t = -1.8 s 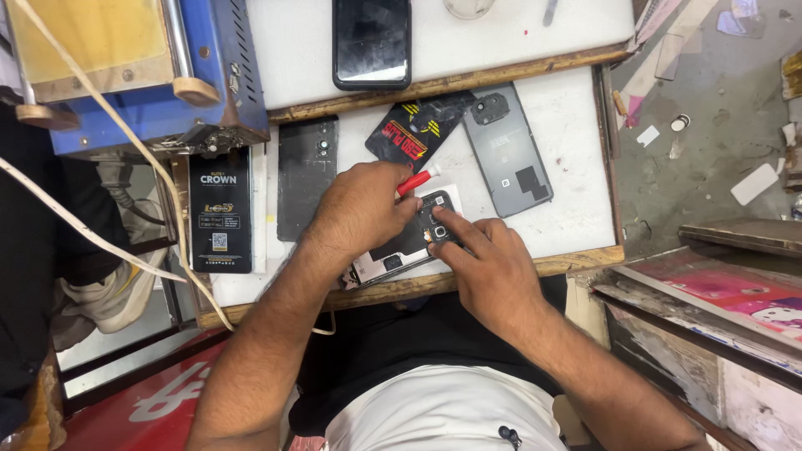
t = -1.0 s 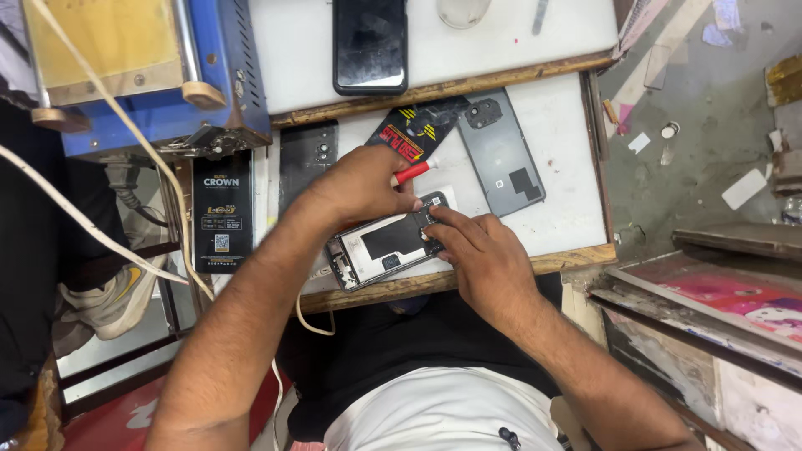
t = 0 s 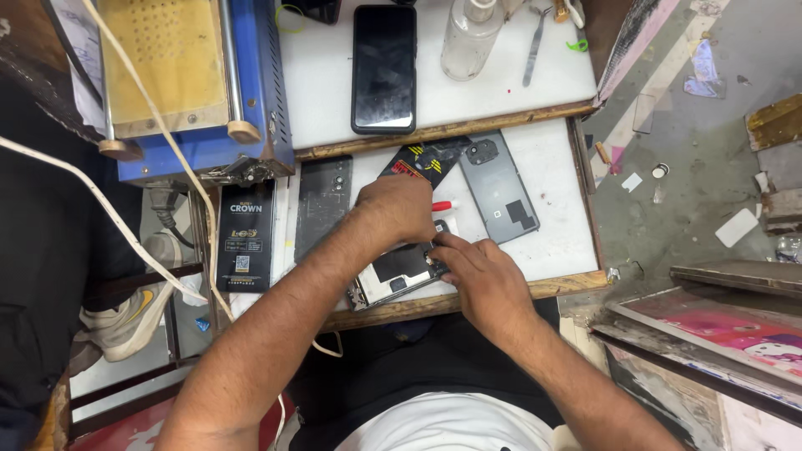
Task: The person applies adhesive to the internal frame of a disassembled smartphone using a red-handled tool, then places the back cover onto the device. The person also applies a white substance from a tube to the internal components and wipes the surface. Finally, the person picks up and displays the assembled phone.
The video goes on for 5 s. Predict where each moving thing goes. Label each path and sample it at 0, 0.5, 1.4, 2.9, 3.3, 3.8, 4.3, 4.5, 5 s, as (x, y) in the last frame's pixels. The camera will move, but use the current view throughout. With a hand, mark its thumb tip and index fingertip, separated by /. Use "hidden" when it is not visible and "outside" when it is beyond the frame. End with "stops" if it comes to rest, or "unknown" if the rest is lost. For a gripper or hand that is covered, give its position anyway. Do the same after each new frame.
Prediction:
red-handled screwdriver: (439, 207) (385, 192) (397, 231) hidden hidden hidden hidden (371, 233) (372, 233)
opened smartphone with exposed internals: (399, 267) (397, 267) (408, 249) (394, 253) stops
left hand: (421, 236)/(408, 218) (376, 206)/(386, 192) (418, 239)/(386, 209) (417, 261)/(455, 237) (433, 234)/(449, 210) (428, 244)/(438, 219) (407, 235)/(389, 215) (390, 238)/(359, 209) (391, 238)/(358, 207)
right hand: (446, 278)/(435, 253) (448, 281)/(429, 247) (442, 286)/(439, 264) (550, 205)/(553, 201) (545, 193)/(554, 193) (542, 197)/(546, 192) (549, 207)/(550, 197) (557, 202)/(561, 192) (552, 208)/(555, 197)

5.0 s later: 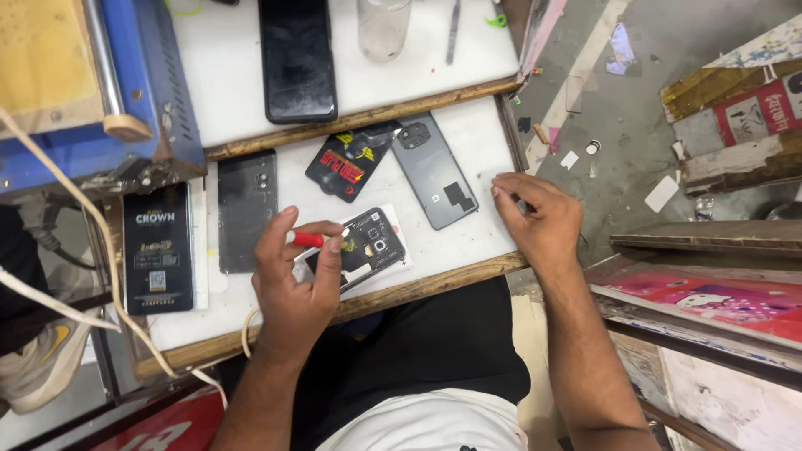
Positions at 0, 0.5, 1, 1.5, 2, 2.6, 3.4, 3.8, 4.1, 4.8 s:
red-handled screwdriver: (312, 239) (355, 258) (367, 260) (384, 262) (323, 224) (327, 225) hidden hidden hidden hidden
left hand: (335, 241)/(291, 213) (387, 259)/(335, 234) (395, 261)/(350, 236) (407, 256)/(368, 239) (347, 219)/(308, 197) (351, 222)/(313, 201) (365, 226)/(373, 194) (355, 232)/(373, 197) (358, 220)/(366, 186) (365, 223)/(373, 192)
right hand: (499, 188)/(500, 178) (417, 252)/(415, 252) (415, 256)/(415, 251) (417, 257)/(416, 248) (400, 256)/(396, 235) (408, 253)/(396, 234) (439, 247)/(425, 230) (490, 192)/(489, 179) (491, 187)/(494, 185) (421, 259)/(412, 251)

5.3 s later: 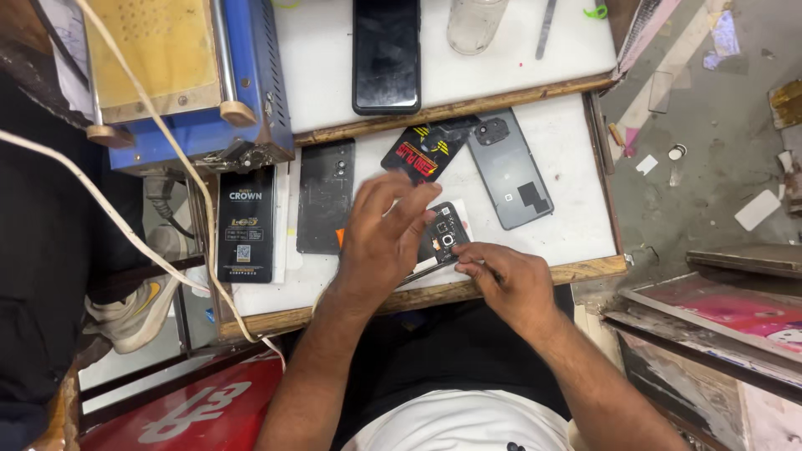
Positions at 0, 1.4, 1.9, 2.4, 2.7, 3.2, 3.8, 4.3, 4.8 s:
red-handled screwdriver: hidden hidden (420, 253) (409, 252) (422, 255) (435, 262) (414, 255) (418, 256) hidden
left hand: (433, 221)/(442, 186) (462, 272)/(467, 259) (439, 256)/(410, 229) (433, 257)/(396, 226) (440, 259)/(414, 232) (451, 263)/(431, 241) (431, 253)/(408, 234) (433, 256)/(415, 233) (434, 266)/(455, 244)

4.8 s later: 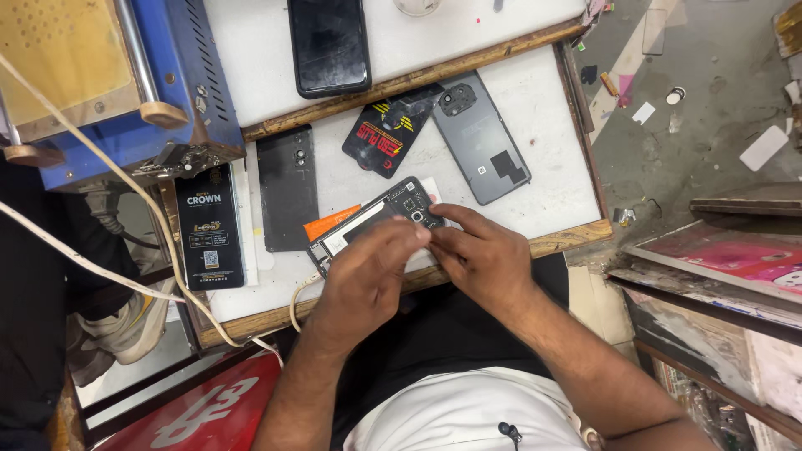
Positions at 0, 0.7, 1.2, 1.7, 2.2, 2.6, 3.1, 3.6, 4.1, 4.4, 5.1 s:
red-handled screwdriver: hidden hidden hidden hidden hidden (365, 231) (357, 234) (340, 240) (392, 246) (394, 245) (418, 253)
left hand: (410, 253)/(424, 229) (410, 249)/(433, 219) (413, 256)/(440, 227) (428, 245)/(442, 217) (425, 239)/(428, 210) (383, 231)/(350, 203) (377, 233)/(341, 209) (365, 239)/(313, 212) (415, 245)/(373, 220) (418, 245)/(378, 223) (434, 250)/(404, 241)
right hand: (432, 246)/(437, 233) (429, 246)/(430, 228) (552, 157)/(552, 140) (539, 149)/(538, 147) (496, 116)/(507, 111) (533, 117)/(523, 109) (501, 120)/(509, 113) (484, 204)/(478, 199) (442, 238)/(446, 230) stops

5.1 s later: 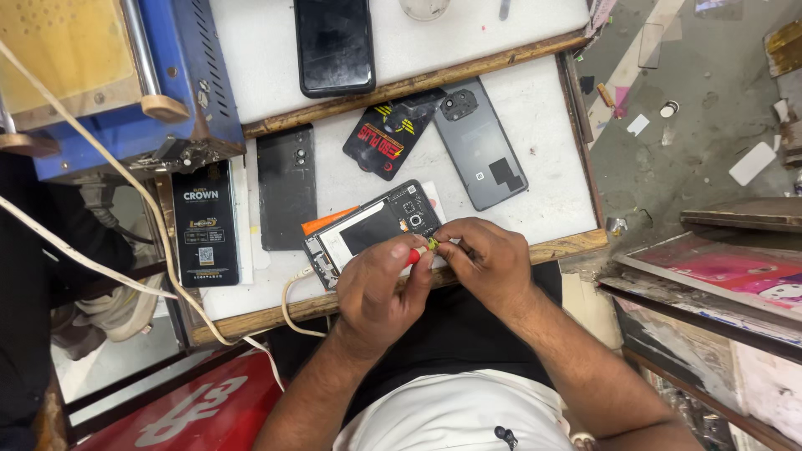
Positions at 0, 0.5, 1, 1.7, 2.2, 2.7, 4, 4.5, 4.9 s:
red-handled screwdriver: (414, 256) (370, 187) (393, 181) (396, 187) (399, 183) (401, 179) (395, 215) (374, 210) (392, 199)
left hand: (430, 252)/(400, 243) (391, 186)/(358, 160) (398, 185)/(397, 153) (398, 190)/(409, 149) (403, 188)/(415, 150) (411, 186)/(417, 147) (426, 223)/(371, 183) (405, 210)/(357, 184) (416, 200)/(385, 171)
right hand: (434, 242)/(441, 229) (470, 217)/(471, 185) (474, 215)/(466, 200) (408, 254)/(418, 215) (545, 167)/(548, 152) (533, 154)/(536, 152) (470, 210)/(455, 225) (477, 205)/(458, 192) (488, 203)/(475, 218)

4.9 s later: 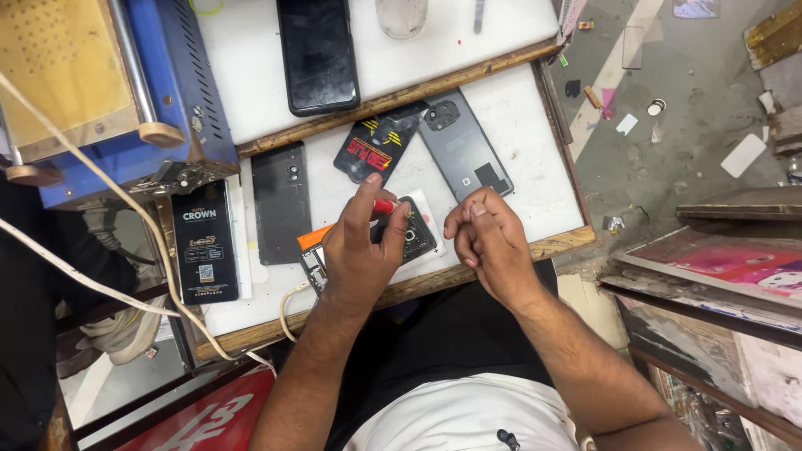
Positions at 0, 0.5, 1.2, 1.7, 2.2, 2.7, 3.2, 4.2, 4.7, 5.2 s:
red-handled screwdriver: (383, 207) (383, 209) (379, 227) (386, 230) (400, 234) (382, 194) (402, 196) hidden hidden hidden
left hand: (407, 206)/(374, 179) (406, 208)/(371, 181) (409, 228)/(358, 198) (418, 230)/(367, 203) (425, 230)/(388, 210) (406, 195)/(370, 164) (415, 201)/(412, 170) (419, 202)/(435, 161) (423, 203)/(436, 167) (429, 209)/(436, 171)
right hand: (478, 205)/(466, 221) (474, 207)/(462, 223) (432, 233)/(426, 225) (432, 237)/(428, 229) (431, 239)/(428, 226) (465, 224)/(463, 188) (473, 216)/(465, 194) (521, 145)/(528, 138) (541, 168)/(543, 164) (463, 227)/(468, 217)

